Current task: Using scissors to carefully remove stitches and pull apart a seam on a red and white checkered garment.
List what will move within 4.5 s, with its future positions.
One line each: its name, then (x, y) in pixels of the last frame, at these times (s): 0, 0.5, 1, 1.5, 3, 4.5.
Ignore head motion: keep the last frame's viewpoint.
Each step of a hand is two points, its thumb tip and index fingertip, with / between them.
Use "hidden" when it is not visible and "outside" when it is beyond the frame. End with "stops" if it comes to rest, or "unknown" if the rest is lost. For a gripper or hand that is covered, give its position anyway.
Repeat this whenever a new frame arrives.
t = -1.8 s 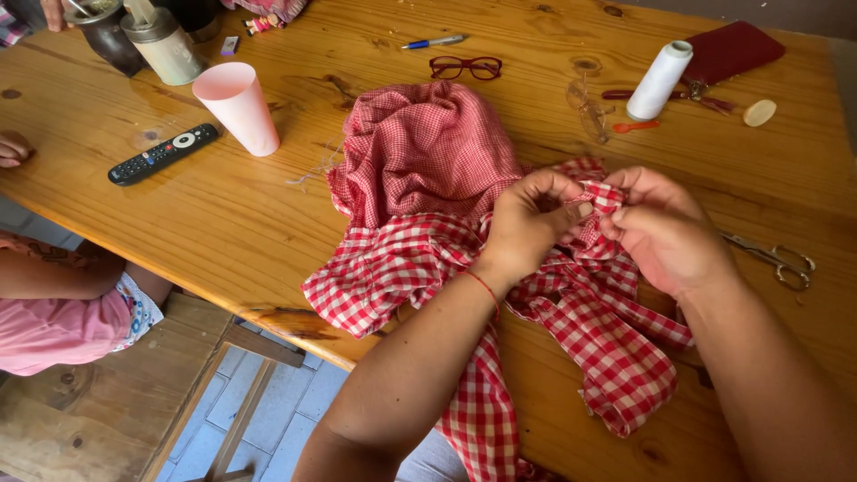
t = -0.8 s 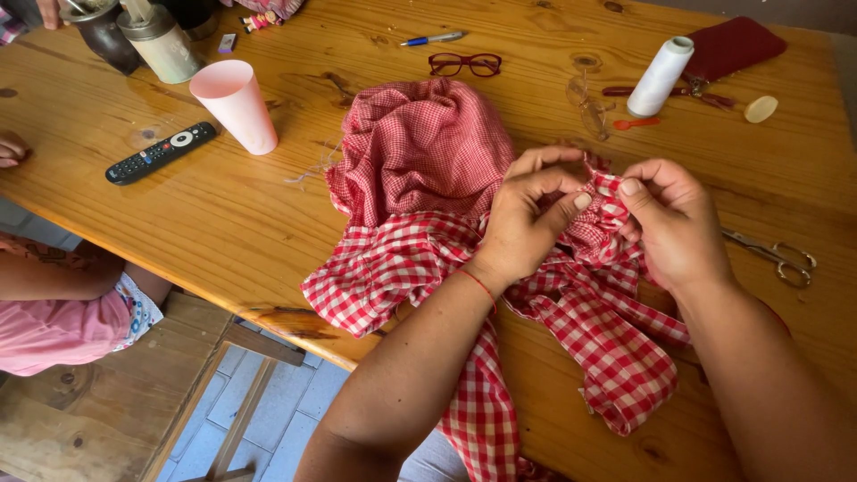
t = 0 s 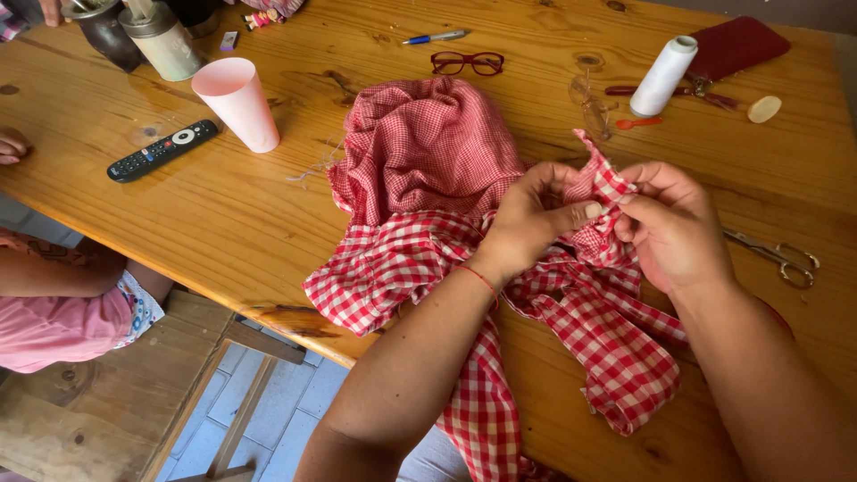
left hand: (595, 208)/(583, 189) (591, 209)/(594, 201) (587, 194)/(564, 212) (582, 192)/(575, 193) (576, 202)/(587, 184) (583, 189)/(588, 196)
right hand: (617, 201)/(619, 184) (624, 195)/(623, 178) (628, 188)/(629, 174) (623, 191)/(622, 176) (632, 201)/(634, 171) (627, 185)/(623, 179)

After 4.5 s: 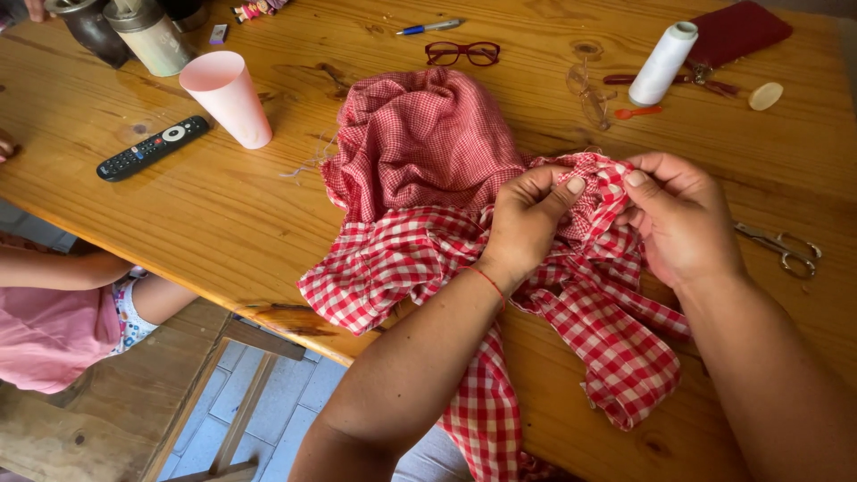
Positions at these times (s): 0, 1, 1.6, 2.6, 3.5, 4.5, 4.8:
red and white checkered garment: (457, 228) (456, 229) (478, 236) (474, 234) stops
scissors with black and red handles: (710, 284) (710, 284) (710, 284) (677, 242) (677, 234) (752, 293) (750, 291)
left hand: (582, 181)/(586, 188) (594, 189)/(591, 186) (594, 203)/(559, 220) (613, 220)/(600, 211) (605, 203)/(613, 212) (612, 203)/(604, 231) (612, 203)/(584, 236)
right hand: (626, 176)/(622, 170) (627, 179)/(621, 169) (696, 226)/(689, 226) (627, 223)/(619, 219) (647, 214)/(651, 175) (647, 259)/(655, 255) (644, 260)/(654, 257)

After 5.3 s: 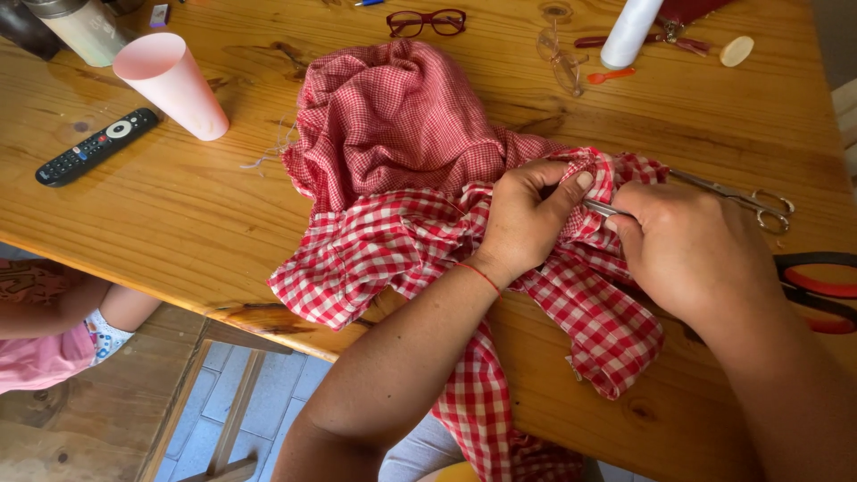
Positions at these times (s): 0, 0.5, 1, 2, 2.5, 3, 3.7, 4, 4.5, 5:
scissors with black and red handles: (726, 252) (731, 249) (683, 245) (690, 233) (752, 225) (729, 238) (729, 237) (688, 245) (681, 232) (681, 235)
left hand: (589, 174)/(579, 207) (588, 173)/(584, 202) (597, 182)/(600, 187) (617, 228)/(612, 222) (596, 205)/(602, 193) (588, 199)/(596, 188) (600, 209)/(604, 190) (603, 217)/(617, 185) (614, 201)/(608, 195) (577, 189)/(591, 167)
right hand: (622, 228)/(630, 223) (627, 221)/(634, 213) (611, 193)/(617, 215) (622, 188)/(624, 201) (664, 198)/(636, 156) (627, 215)/(639, 215) (632, 196)/(639, 193) (614, 194)/(619, 195) (618, 188)/(624, 177) (636, 184)/(625, 168)

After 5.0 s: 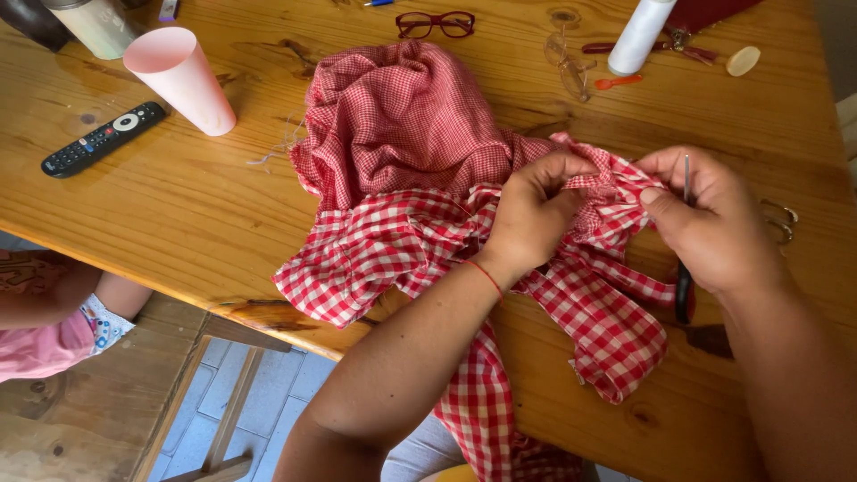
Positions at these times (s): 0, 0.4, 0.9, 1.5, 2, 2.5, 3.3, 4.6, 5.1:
scissors with black and red handles: (686, 241) (687, 236) (754, 234) (738, 242) (744, 242) (712, 233) (695, 240) (742, 244) (727, 234)
left hand: (582, 193)/(597, 172) (609, 193)/(603, 197) (592, 177)/(571, 215) (596, 183)/(574, 215) (599, 184)/(590, 214) (589, 178)/(590, 189) (600, 178)/(602, 193) (602, 189)/(599, 212) (595, 199)/(612, 193)
right hand: (641, 190)/(631, 174) (636, 182)/(637, 180) (683, 206)/(647, 154) (636, 207)/(654, 205) (649, 187)/(663, 183) (664, 173)/(661, 168) (667, 168)/(656, 176) (658, 188)/(663, 158) (657, 190)/(653, 178)

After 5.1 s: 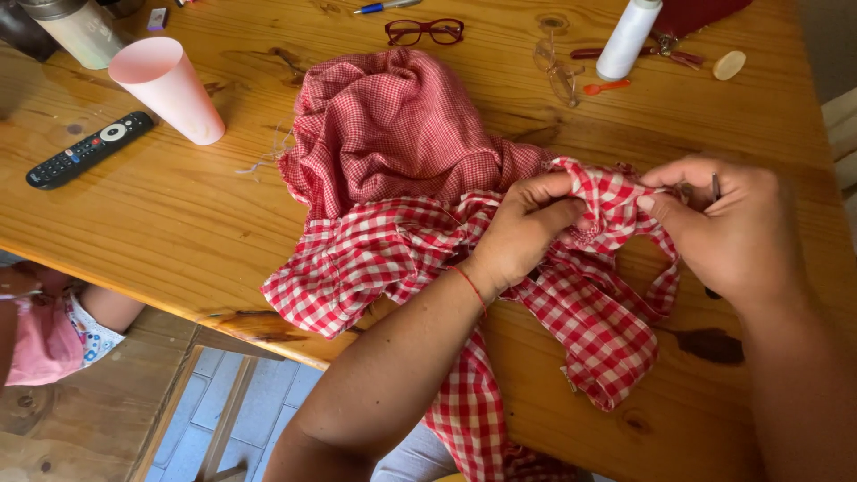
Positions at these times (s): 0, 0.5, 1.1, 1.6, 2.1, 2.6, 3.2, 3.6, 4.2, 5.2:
scissors with black and red handles: (715, 238) (723, 222) (724, 221) (686, 259) (691, 255) (694, 252) (735, 241) (741, 260) stops
left hand: (584, 205)/(601, 198) (583, 184)/(589, 195) (580, 183)/(590, 188) (587, 230)/(632, 161) (590, 192)/(577, 194) (580, 187)/(579, 181) (593, 194)/(594, 193) (598, 196)/(600, 198) (598, 196)/(590, 212) (599, 197)/(589, 218)
right hand: (646, 195)/(641, 183) (652, 189)/(645, 177) (655, 186)/(651, 173) (628, 191)/(653, 232) (648, 188)/(678, 231) (649, 185)/(661, 204) (645, 190)/(685, 136) (641, 215)/(621, 199) (631, 203)/(636, 206) (621, 208)/(640, 214)

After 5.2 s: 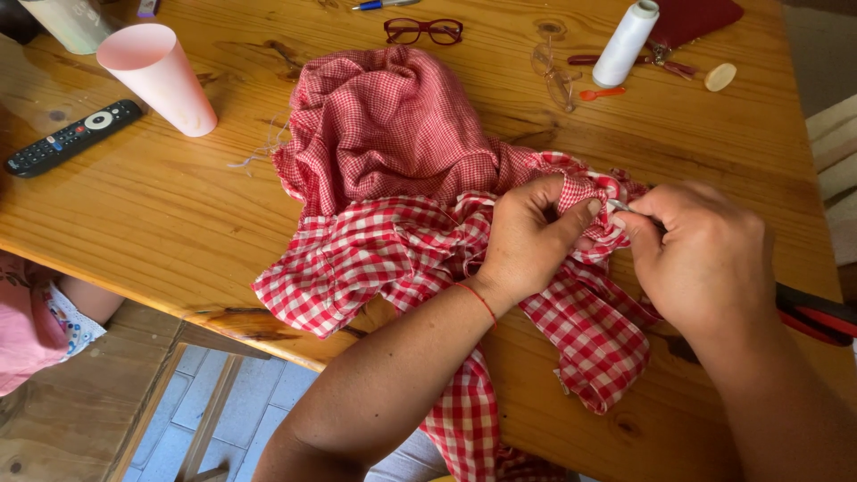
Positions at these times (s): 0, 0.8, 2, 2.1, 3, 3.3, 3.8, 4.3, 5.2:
red and white checkered garment: (437, 220) (437, 220) (440, 219) (444, 215) (438, 219) (435, 219) (436, 218) (454, 207) (453, 206)
scissors with black and red handles: (737, 272) (734, 270) (732, 240) (755, 240) (728, 269) (733, 259) (741, 210) (787, 245) (804, 239)
left hand: (599, 202)/(589, 222) (605, 211)/(600, 222) (605, 239)/(591, 174) (584, 240)/(586, 199) (555, 174)/(559, 195) (551, 166)/(557, 187) (557, 212)/(555, 210) (559, 191)/(556, 221) (564, 197)/(564, 225)
right hand: (620, 213)/(638, 220) (628, 205)/(631, 207) (711, 153)/(703, 167) (752, 146)/(751, 158) (646, 230)/(654, 248) (665, 211)/(662, 224) (668, 223)/(676, 211) (772, 205)/(737, 212) (775, 214)/(760, 199)

